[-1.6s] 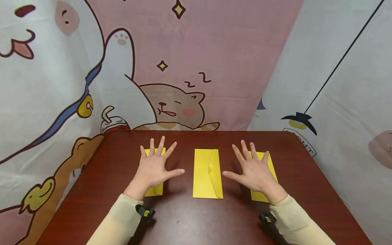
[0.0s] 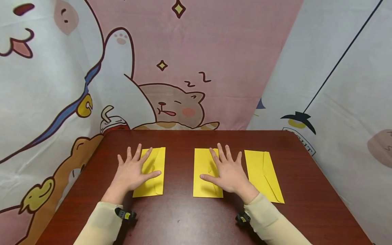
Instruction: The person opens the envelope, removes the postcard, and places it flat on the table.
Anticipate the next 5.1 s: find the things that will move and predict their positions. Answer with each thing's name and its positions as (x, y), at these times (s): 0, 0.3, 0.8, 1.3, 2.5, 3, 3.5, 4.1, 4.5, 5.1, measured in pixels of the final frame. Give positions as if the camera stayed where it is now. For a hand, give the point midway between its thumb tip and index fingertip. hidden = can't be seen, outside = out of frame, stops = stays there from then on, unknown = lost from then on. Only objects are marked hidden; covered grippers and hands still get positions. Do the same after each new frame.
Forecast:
left hand: (159, 159) (156, 161) (151, 164) (146, 166) (147, 172) stops
right hand: (210, 162) (205, 163) (195, 166) (184, 169) (160, 177) (157, 177) (159, 176) (163, 173) (165, 172) (168, 171)

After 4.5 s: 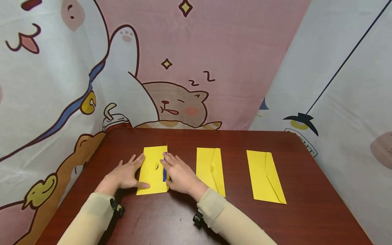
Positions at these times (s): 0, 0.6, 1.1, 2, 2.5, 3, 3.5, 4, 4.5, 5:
right hand: (167, 171) (171, 170) (173, 166) (174, 165) (174, 166) (174, 166) (174, 168) (172, 164) (173, 164) (178, 163)

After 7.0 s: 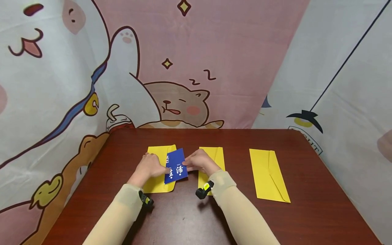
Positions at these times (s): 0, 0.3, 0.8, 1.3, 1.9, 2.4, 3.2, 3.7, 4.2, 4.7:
blue postcard with white characters: (175, 165) (178, 165) (184, 162) (191, 160) (189, 164) (184, 166) (187, 166) (198, 164) stops
left hand: (166, 166) (166, 165) (166, 167) (166, 169) (166, 169) (166, 168) (166, 168) (166, 166) (177, 150) (204, 162)
right hand: (187, 163) (190, 163) (196, 161) (203, 159) (201, 163) (195, 167) (197, 169) (202, 164) (217, 156) (221, 161)

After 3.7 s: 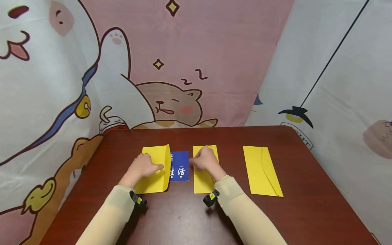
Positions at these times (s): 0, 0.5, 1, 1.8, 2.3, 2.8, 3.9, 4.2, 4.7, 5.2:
left hand: (160, 166) (171, 150) (198, 161) unknown
right hand: (196, 163) (210, 154) (215, 159) (216, 170) (217, 169) (221, 166) (231, 164) stops

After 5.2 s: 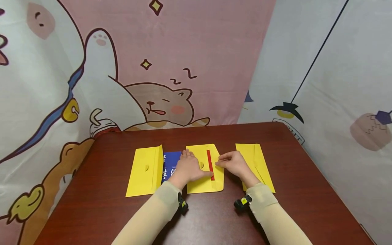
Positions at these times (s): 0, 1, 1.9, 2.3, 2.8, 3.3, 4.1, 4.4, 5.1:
red postcard with white characters: (210, 165) (210, 165) (210, 165) (212, 165) (214, 165) (216, 166) (218, 166) (219, 166) (225, 164)
right hand: (222, 162) (219, 163) (220, 164) (220, 164) (223, 164) (225, 164) (229, 162) (230, 163) (238, 161)

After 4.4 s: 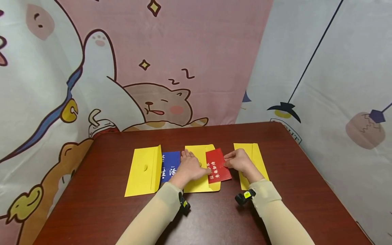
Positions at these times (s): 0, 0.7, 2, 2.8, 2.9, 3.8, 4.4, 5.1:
red postcard with white characters: (217, 165) (223, 163) (230, 162) (226, 165) stops
right hand: (228, 162) (236, 160) (243, 159) (236, 163) (236, 163) (244, 157) (256, 157) (265, 162)

